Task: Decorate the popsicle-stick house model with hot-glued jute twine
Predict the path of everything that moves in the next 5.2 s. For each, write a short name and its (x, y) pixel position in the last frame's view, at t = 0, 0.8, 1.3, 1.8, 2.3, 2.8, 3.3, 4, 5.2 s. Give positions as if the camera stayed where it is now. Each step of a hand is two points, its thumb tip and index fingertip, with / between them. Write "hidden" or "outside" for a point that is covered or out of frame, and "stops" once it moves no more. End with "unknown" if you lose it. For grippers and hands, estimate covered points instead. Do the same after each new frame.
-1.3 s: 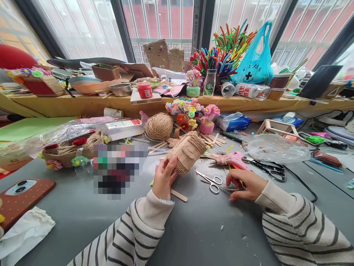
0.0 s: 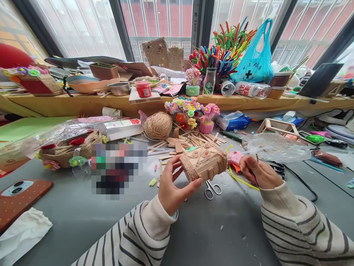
twine-wrapped popsicle-stick house model: (204, 163) (221, 184) (211, 173) (191, 155) (188, 153) (207, 167) (216, 181) (214, 183) (213, 183)
short piece of jute twine: (257, 160) (260, 146) (271, 145) (244, 150) (231, 127) (233, 166) (225, 175) (220, 178) (216, 178)
left hand: (200, 178)/(185, 158) (211, 193)/(200, 170) (202, 177)/(192, 164) (176, 157)/(178, 155) (172, 156)/(176, 155) (203, 189)/(186, 160) (211, 198)/(198, 169) stops
right hand: (247, 155)/(242, 172) (258, 150)/(246, 147) (268, 147)/(273, 152) (259, 136)/(263, 139) (256, 98)/(259, 99) (240, 169)/(239, 168) (234, 176)/(227, 176) (229, 177)/(222, 178) (223, 181)/(217, 178)

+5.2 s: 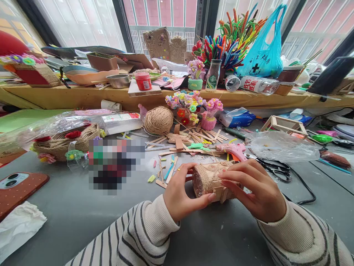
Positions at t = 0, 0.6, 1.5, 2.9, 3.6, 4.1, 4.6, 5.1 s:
short piece of jute twine: (218, 177) (214, 180) (215, 175) (223, 171) (223, 168) stops
left hand: (214, 197)/(200, 168) (213, 197)/(199, 167) (213, 197)/(198, 168) (204, 186)/(211, 171) (203, 184)/(210, 172) stops
right hand: (226, 181)/(220, 177) (223, 180)/(218, 180) (226, 219)/(214, 179) (238, 173)/(233, 172) (239, 171)/(236, 169) (243, 171)/(239, 167) (243, 171)/(237, 169) (242, 172)/(235, 169)

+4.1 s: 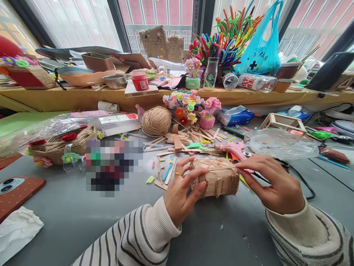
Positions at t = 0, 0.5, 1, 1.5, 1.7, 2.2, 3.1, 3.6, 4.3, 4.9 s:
right hand: (242, 170)/(238, 167) (241, 171)/(236, 169) (240, 171)/(234, 168) (239, 172)/(233, 169) (239, 172)/(232, 170) (239, 172)/(231, 170) (240, 185)/(229, 170) (239, 183)/(225, 169) (237, 186)/(222, 170) (236, 189)/(219, 170)

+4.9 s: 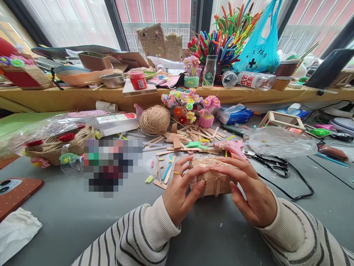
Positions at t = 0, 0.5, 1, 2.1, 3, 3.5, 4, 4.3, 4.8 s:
right hand: (235, 188)/(218, 169) (239, 184)/(223, 168) (240, 183)/(223, 170) (247, 180)/(231, 170) (244, 178)/(229, 168) (244, 178)/(230, 168) (238, 181)/(224, 170) (233, 184)/(221, 168) (226, 193)/(215, 170)

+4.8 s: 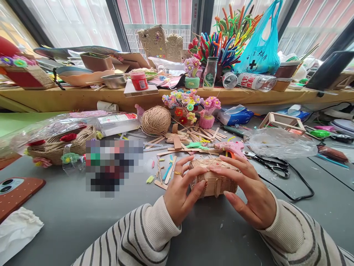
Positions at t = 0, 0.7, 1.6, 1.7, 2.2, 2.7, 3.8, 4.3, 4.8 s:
twine-wrapped popsicle-stick house model: (214, 177) (214, 178) (214, 177) (214, 177) (214, 177) (214, 177) (215, 168) stops
right hand: (227, 193)/(216, 171) (230, 188)/(219, 168) (237, 179)/(226, 168) (239, 179)/(229, 165) (241, 176)/(231, 169) (242, 174)/(236, 162) (239, 167)/(234, 168) (236, 169)/(232, 174) (237, 169)/(232, 173)

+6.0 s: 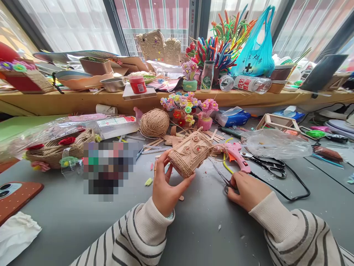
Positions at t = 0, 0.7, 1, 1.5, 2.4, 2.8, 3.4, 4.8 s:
twine-wrapped popsicle-stick house model: (191, 153) (192, 153) (196, 155) (199, 157) (198, 158) (198, 158) (199, 159) (200, 160)
small silver scissors: (224, 178) (229, 169) (229, 175) (229, 176) (233, 175) (233, 175) (237, 175) (245, 173)
left hand: (192, 174)/(172, 151) (193, 176)/(173, 151) (195, 178)/(176, 152) (197, 181)/(179, 153) (196, 181)/(178, 152) (196, 181)/(177, 152) (197, 182)/(180, 153) (198, 182)/(182, 153)
right hand: (231, 186)/(232, 188) (224, 181)/(228, 193) (234, 190)/(231, 202) (233, 189)/(232, 200) (232, 182)/(247, 195) (231, 185)/(247, 195) (239, 178)/(253, 195) (250, 171)/(266, 192)

